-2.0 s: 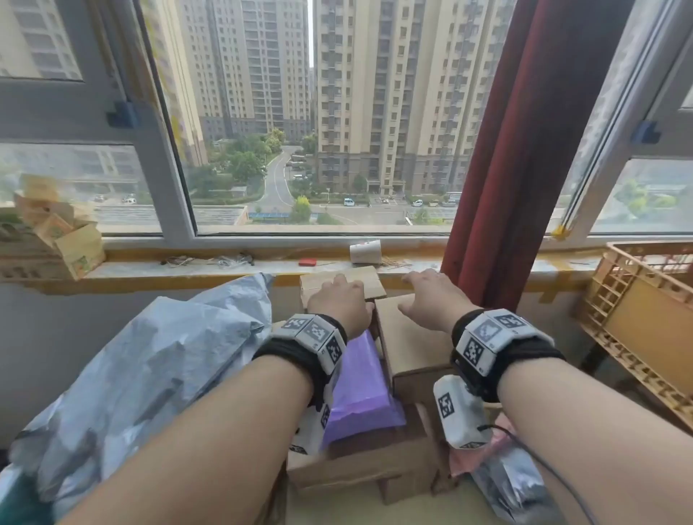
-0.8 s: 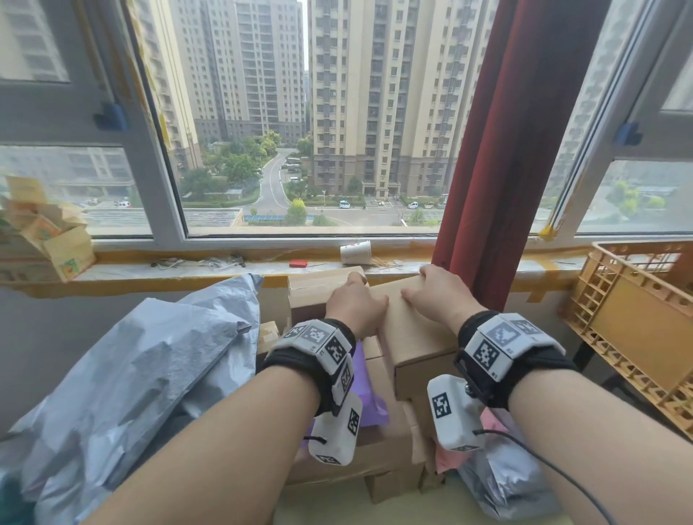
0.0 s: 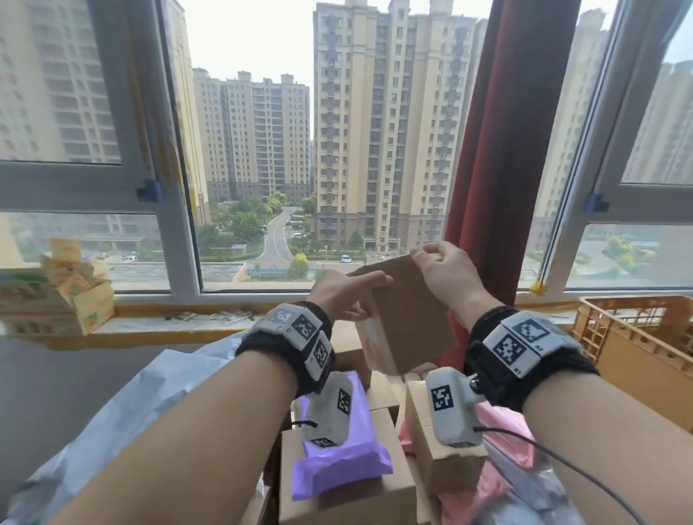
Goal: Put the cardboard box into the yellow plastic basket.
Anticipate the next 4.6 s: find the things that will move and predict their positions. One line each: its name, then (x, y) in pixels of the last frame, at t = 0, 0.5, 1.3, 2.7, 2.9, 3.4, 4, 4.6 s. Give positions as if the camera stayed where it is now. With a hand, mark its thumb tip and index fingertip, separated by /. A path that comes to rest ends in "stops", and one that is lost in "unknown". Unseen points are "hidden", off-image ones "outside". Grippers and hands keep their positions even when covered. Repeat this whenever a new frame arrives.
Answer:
cardboard box with red-marked shipping label: (406, 314) (374, 263) (361, 255) (376, 276) (396, 277) (480, 294) (612, 368) outside
left hand: (389, 277)/(373, 290) (338, 289)/(348, 229) (340, 235)/(355, 260) (356, 255)/(364, 272) (373, 256)/(383, 270) (448, 272)/(458, 287) (575, 334)/(591, 357) outside
right hand: (414, 244)/(420, 245) (415, 215)/(404, 255) (389, 266)/(383, 260) (402, 259)/(384, 271) (421, 259)/(402, 271) (515, 271)/(484, 285) (665, 349)/(616, 357) outside

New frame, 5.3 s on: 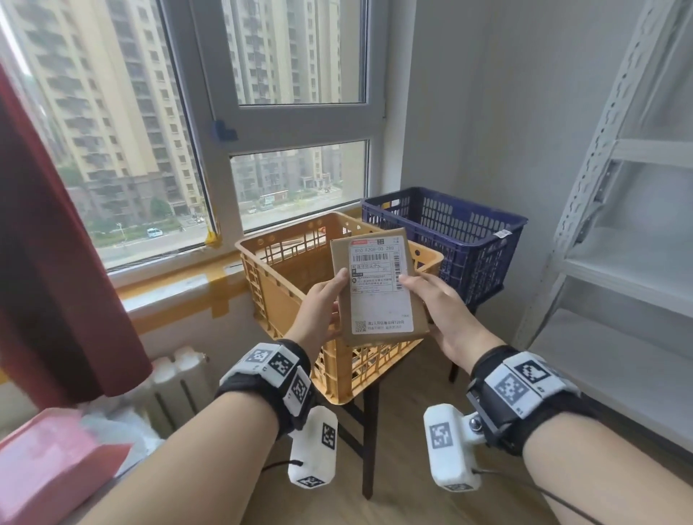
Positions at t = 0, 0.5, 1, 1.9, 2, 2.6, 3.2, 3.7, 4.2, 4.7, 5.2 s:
cardboard box with red-marked shipping label: (379, 287) (357, 211) (315, 211) (292, 285) (289, 289) (283, 297) (281, 299) (280, 298) (289, 293) (294, 300) (294, 300)
left hand: (345, 270)/(360, 285) (337, 193)/(343, 212) (296, 198)/(303, 212) (285, 273)/(285, 280) (281, 279)/(279, 287) (281, 296)/(268, 292) (288, 300)/(273, 292) (289, 298)/(273, 292) (286, 292)/(275, 290) (287, 265)/(277, 262) (276, 235)/(272, 236)
right hand: (400, 272)/(399, 271) (373, 199)/(373, 201) (324, 201)/(322, 208) (297, 274)/(300, 282) (296, 281)/(297, 288) (304, 296)/(295, 288) (301, 296)/(280, 286) (301, 297)/(281, 287) (297, 281)/(281, 275) (298, 256)/(281, 251) (285, 229)/(275, 233)

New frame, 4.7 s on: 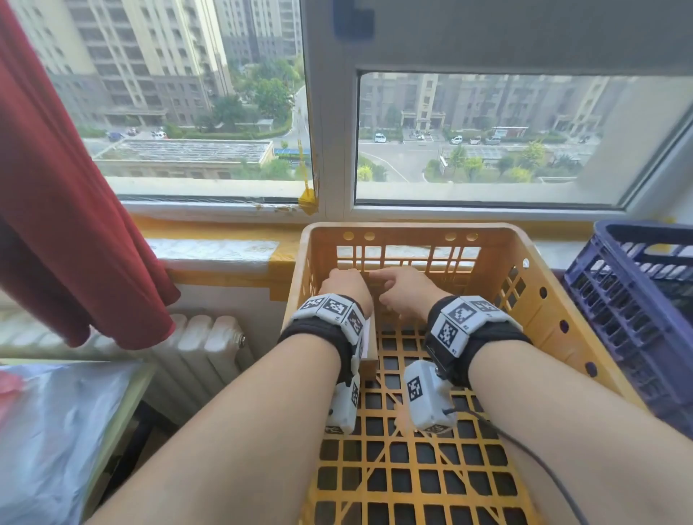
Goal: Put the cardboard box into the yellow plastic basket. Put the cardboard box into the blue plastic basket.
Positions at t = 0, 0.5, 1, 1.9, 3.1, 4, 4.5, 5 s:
left hand: (360, 300)/(355, 282) (322, 267)/(325, 259) (93, 313)/(93, 287) outside outside outside outside outside
right hand: (385, 294)/(367, 270) (347, 260)/(325, 260) (113, 317)/(76, 334) outside outside outside outside outside

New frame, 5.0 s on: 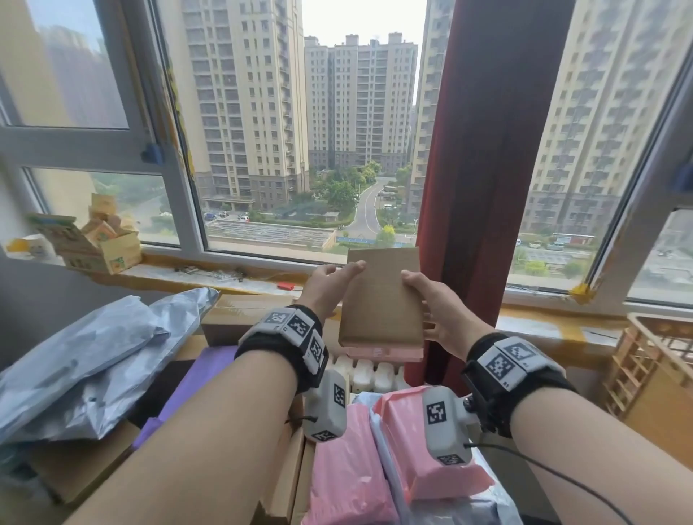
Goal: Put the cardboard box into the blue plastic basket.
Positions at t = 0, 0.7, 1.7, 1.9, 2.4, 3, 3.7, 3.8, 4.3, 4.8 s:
narrow cardboard box with blue-marked shipping label: (381, 303) (388, 299) (394, 260) (398, 240) (399, 260) (417, 283) (593, 387) (642, 407) outside hidden
left hand: (363, 263)/(345, 270) (395, 285)/(363, 258) (373, 253)/(334, 230) (395, 225)/(373, 242) (390, 239)/(397, 258) (396, 252)/(407, 274) (575, 352)/(590, 386) (649, 374)/(648, 404) outside unknown
right hand: (398, 270)/(406, 288) (402, 277)/(432, 239) (401, 279)/(434, 255) (406, 256)/(405, 264) (420, 249)/(406, 270) (436, 277)/(424, 287) (642, 417)/(616, 403) outside/(676, 429) outside unknown

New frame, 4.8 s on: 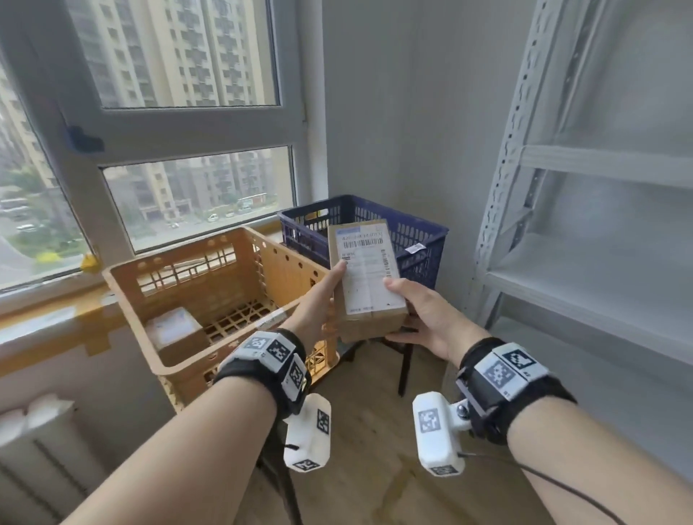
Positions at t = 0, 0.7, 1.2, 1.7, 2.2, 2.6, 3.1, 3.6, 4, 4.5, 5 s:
narrow cardboard box with blue-marked shipping label: (367, 278) (418, 206) (383, 179) (334, 185) (318, 230) (309, 256) (307, 261) (312, 253) (316, 246) (316, 246) hidden
left hand: (347, 262)/(354, 281) (402, 195)/(409, 209) (369, 173)/(372, 183) (321, 180)/(320, 188) (308, 221)/(295, 217) (303, 230)/(288, 215) (304, 229)/(288, 215) (305, 228)/(290, 213) (305, 222)/(302, 220) (299, 213)/(296, 213) (250, 216)/(249, 214)
right hand: (382, 279)/(378, 282) (427, 207)/(421, 213) (391, 179)/(385, 189) (339, 184)/(337, 191) (322, 227)/(322, 236) (315, 255)/(315, 261) (311, 267)/(311, 268) (315, 244)/(318, 249) (317, 221)/(318, 224) (313, 206)/(311, 209) (265, 202)/(264, 208)

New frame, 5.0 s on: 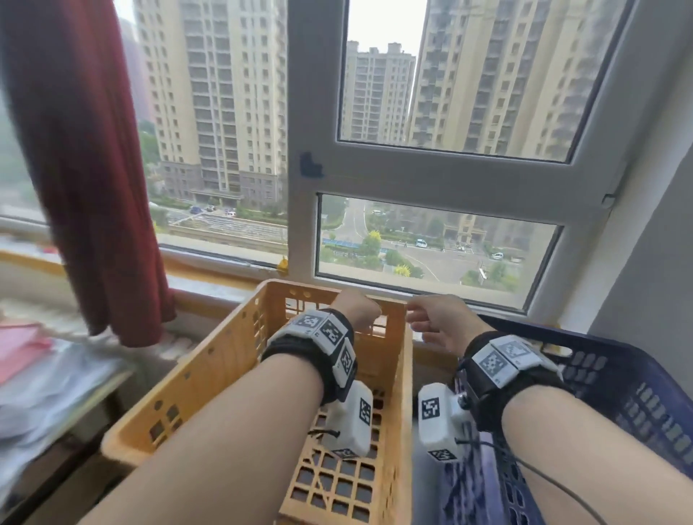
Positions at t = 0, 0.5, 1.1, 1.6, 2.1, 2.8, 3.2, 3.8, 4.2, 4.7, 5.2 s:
left hand: (375, 311)/(377, 307) (148, 328)/(149, 328) outside outside outside outside outside outside outside outside outside
right hand: (411, 302)/(404, 310) (189, 313)/(185, 326) outside outside outside outside outside outside outside outside outside

